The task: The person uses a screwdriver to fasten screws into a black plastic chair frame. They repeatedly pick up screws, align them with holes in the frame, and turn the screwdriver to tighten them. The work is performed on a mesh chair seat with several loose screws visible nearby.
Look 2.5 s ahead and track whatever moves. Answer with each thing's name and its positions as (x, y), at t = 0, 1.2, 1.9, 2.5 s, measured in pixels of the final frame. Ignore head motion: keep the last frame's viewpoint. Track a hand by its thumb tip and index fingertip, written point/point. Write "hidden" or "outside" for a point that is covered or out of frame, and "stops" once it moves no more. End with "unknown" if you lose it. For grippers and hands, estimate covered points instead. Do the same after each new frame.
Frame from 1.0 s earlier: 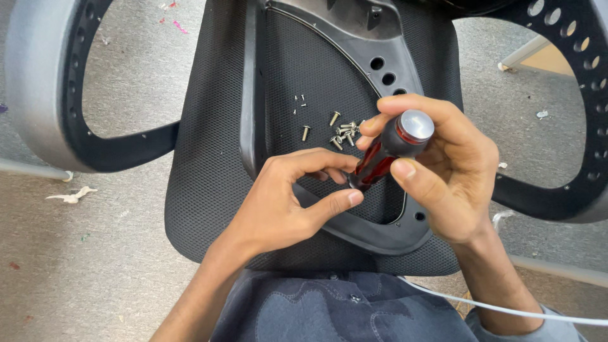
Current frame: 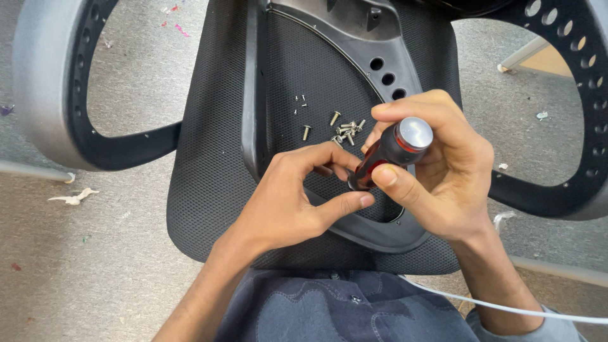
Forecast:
right hand: (375, 170)/(384, 111) (396, 163)/(392, 106) (403, 161)/(397, 108) (386, 170)/(394, 113)

